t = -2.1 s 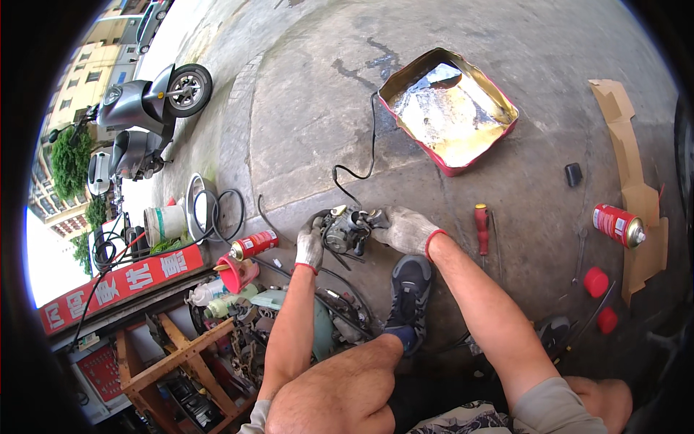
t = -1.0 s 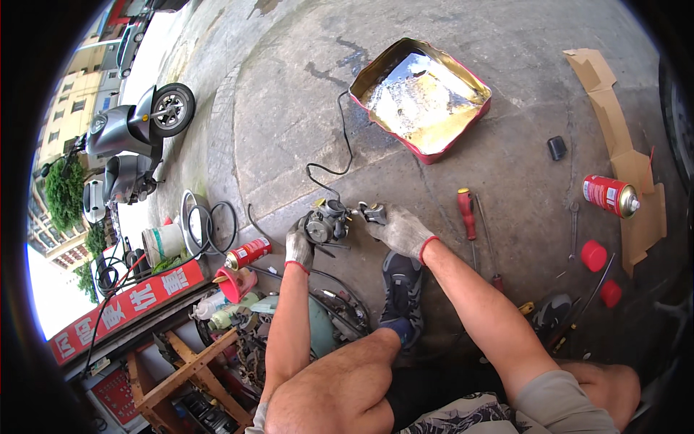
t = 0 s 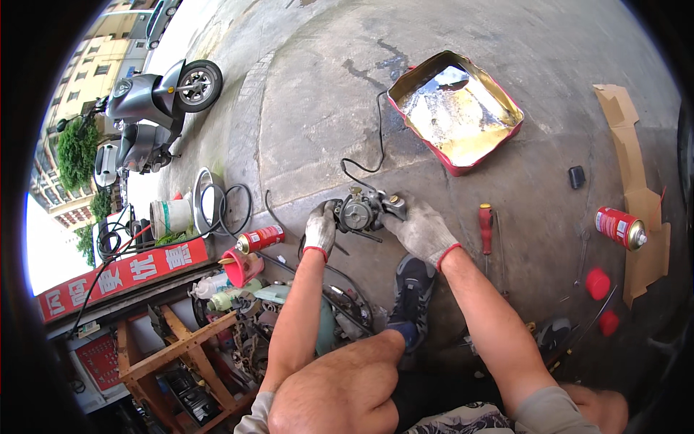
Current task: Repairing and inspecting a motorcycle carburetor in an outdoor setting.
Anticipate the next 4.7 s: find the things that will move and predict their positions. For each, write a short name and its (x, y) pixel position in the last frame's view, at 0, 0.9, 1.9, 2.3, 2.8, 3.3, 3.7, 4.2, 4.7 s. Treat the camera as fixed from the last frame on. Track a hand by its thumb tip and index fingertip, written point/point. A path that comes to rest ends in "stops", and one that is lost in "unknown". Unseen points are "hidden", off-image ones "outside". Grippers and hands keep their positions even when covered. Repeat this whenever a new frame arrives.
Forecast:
metal carburetor with wire lead: (359, 212) (354, 201) (354, 195) (363, 182) (355, 184) (347, 187) (347, 187) (353, 190) (350, 218)
air blow gun with hose: (395, 206) (428, 229) (441, 273) (455, 275) (496, 269) (576, 247) (581, 256) (574, 263) (574, 263)
small black plastic cover: (577, 177) (577, 177) (577, 177) (577, 177) (577, 177) (577, 177) (577, 177) (572, 175) (523, 190)
left hand: (328, 202)/(334, 201) (337, 209)/(351, 213) (341, 196)/(357, 195) (337, 187)/(345, 187) (334, 191)/(340, 188) (316, 223)/(321, 218) (314, 208)/(313, 202) (353, 167)/(358, 178) (358, 227)/(342, 202)
right hand: (386, 222)/(394, 202) (428, 235)/(437, 216) (454, 270)/(464, 253) (454, 274)/(467, 253) (492, 258)/(510, 243) (570, 240)/(575, 238) (565, 248)/(586, 234) (576, 178)/(588, 162) (530, 178)/(529, 165)

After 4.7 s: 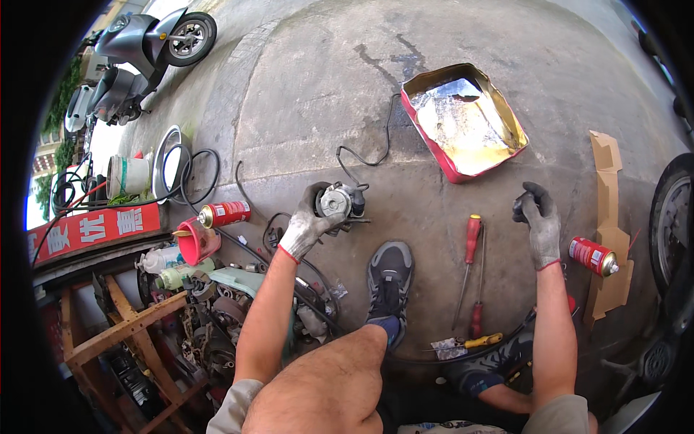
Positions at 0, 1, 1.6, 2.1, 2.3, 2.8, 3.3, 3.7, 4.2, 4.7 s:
metal carburetor with wire lead: (339, 205) (349, 226) (347, 227) (348, 222) (347, 223) (355, 225) (354, 225) (351, 226) (349, 225) (343, 226)
small black plastic cover: (520, 208) (391, 235) (373, 233) (390, 224) (379, 225) (380, 230) (381, 227) (373, 231) (369, 232) (362, 238)
left hand: (344, 216)/(328, 186) (355, 252)/(338, 194) (354, 252)/(341, 195) (356, 245)/(341, 190) (356, 245)/(341, 190) (362, 247)/(351, 192) (358, 249)/(347, 195) (358, 250)/(344, 194) (352, 251)/(336, 193) (347, 252)/(334, 192)
right hand: (525, 199)/(525, 188) (403, 235)/(395, 223) (386, 233)/(376, 223) (397, 229)/(391, 211) (393, 231)/(392, 206) (386, 240)/(388, 217) (381, 233)/(384, 216) (375, 242)/(379, 218) (379, 238)/(386, 222) (370, 212)/(372, 208)

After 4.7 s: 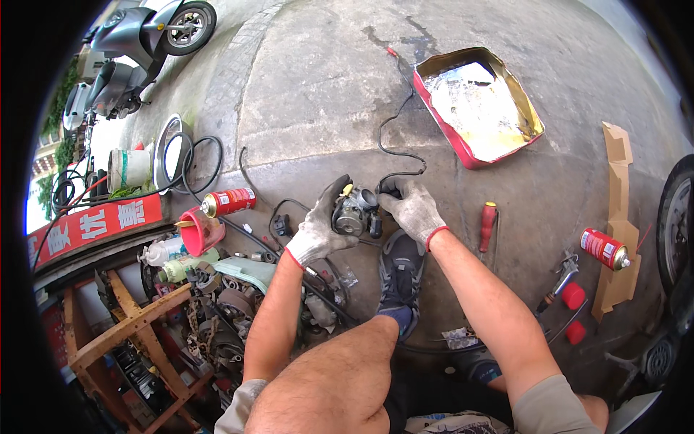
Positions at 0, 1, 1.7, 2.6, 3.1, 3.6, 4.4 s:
metal carburetor with wire lead: (355, 213) (354, 205) (361, 190) (357, 207) (357, 207) (355, 210) (347, 208)
small black plastic cover: (375, 226) hidden (380, 201) hidden hidden hidden hidden
left hand: (358, 240)/(344, 176) (360, 225)/(346, 169) (361, 210)/(350, 162) (355, 163)/(350, 141) (348, 149)/(357, 142) (367, 155)/(373, 173) (337, 182)/(341, 175)
right hand: (382, 198)/(384, 193) (376, 209)/(377, 199) (424, 153)/(411, 157) (385, 166)/(376, 173) (377, 157)/(368, 162) (362, 140)/(351, 144) (360, 129)/(353, 133)

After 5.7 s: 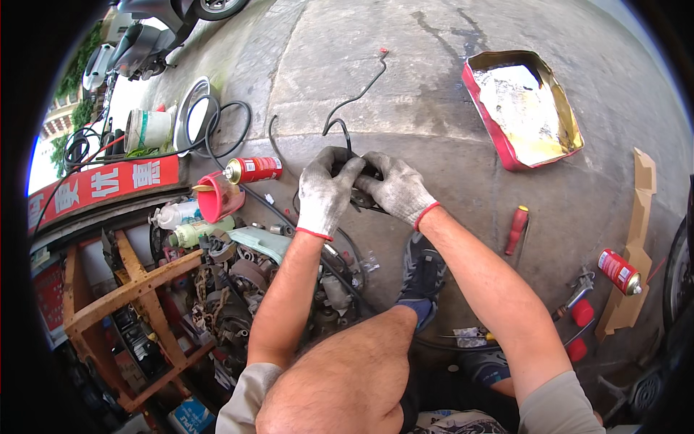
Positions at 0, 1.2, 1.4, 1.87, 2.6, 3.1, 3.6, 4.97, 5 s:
metal carburetor with wire lead: (364, 192) (368, 192) (367, 192) (369, 189) (368, 192) (381, 194) (391, 197) (384, 203) (385, 203)
left hand: (355, 160)/(352, 161) (369, 194)/(364, 172) (367, 192)/(360, 171) (366, 198)/(359, 173) (365, 197)/(364, 178) (358, 185)/(361, 181) (369, 195)/(371, 191) (377, 195)/(375, 193) (376, 195)/(375, 194)
right hand: (357, 181)/(360, 167) (369, 188)/(370, 178) (371, 188)/(370, 179) (373, 198)/(374, 189) (372, 191)/(376, 175) (400, 190)/(397, 178) (412, 204)/(406, 189) (390, 203)/(389, 188) (390, 203)/(389, 188)

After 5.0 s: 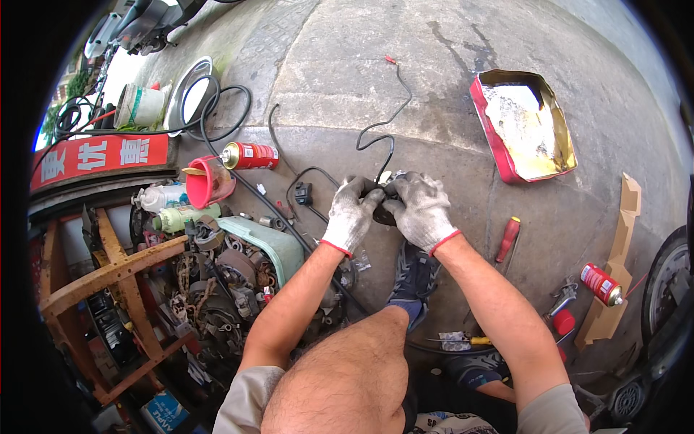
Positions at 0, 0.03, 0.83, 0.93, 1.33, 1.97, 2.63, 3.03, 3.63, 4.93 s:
metal carburetor with wire lead: (385, 203) (386, 203) (406, 203) (406, 202) (406, 198) (423, 191) (440, 187) (442, 184) (442, 186) (432, 184)
left hand: (379, 194)/(377, 192) (378, 194)/(376, 193) (402, 184)/(394, 184) (399, 183)/(391, 182) (400, 180)/(391, 183) (415, 177)/(410, 169) (445, 204)/(434, 161) (443, 200)/(433, 157) (442, 203)/(432, 159) (412, 173)/(413, 156)
right hand: (393, 203)/(393, 188) (392, 202)/(393, 189) (412, 201)/(417, 187) (412, 204)/(416, 188) (402, 203)/(409, 186) (415, 185)/(424, 183) (440, 184)/(450, 185) (471, 178)/(470, 177) (452, 187)/(452, 174) (443, 168)/(447, 161)

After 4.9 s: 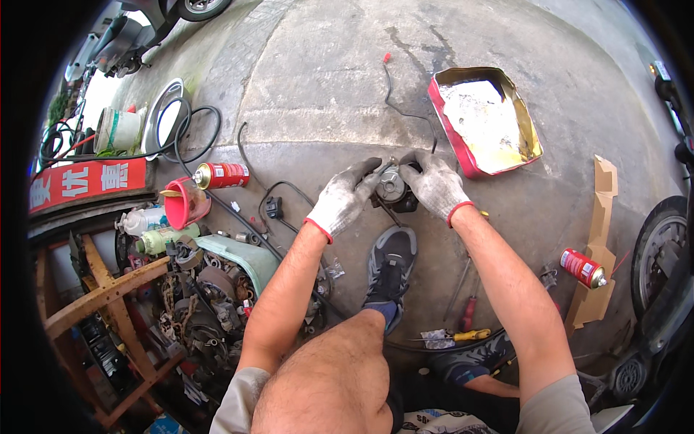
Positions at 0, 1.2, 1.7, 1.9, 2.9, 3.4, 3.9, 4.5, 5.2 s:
metal carburetor with wire lead: (393, 187) (385, 183) (390, 186) (391, 191) (398, 203) stops
small black plastic cover: (406, 203) (400, 166) (391, 163) (393, 169) hidden hidden hidden hidden hidden
short black rubber hose: (243, 154) (243, 154) (243, 154) (243, 154) (243, 154) (259, 150) (371, 107) (566, 346) (579, 419)
left hand: (375, 178)/(376, 162) (369, 180)/(350, 146) (391, 200)/(378, 169) (392, 211)/(379, 174) (276, 174)/(261, 169) (271, 174)/(262, 172) (345, 171)/(342, 152) (557, 269)/(559, 238) (579, 361)/(582, 336)
right hand: (406, 170)/(410, 164) (415, 183)/(417, 180) (415, 159)/(415, 158) (421, 178)/(420, 171) (428, 195)/(424, 187) (435, 195)/(438, 181) (436, 180)/(434, 162) (518, 286)/(503, 276) (585, 362)/(594, 342)

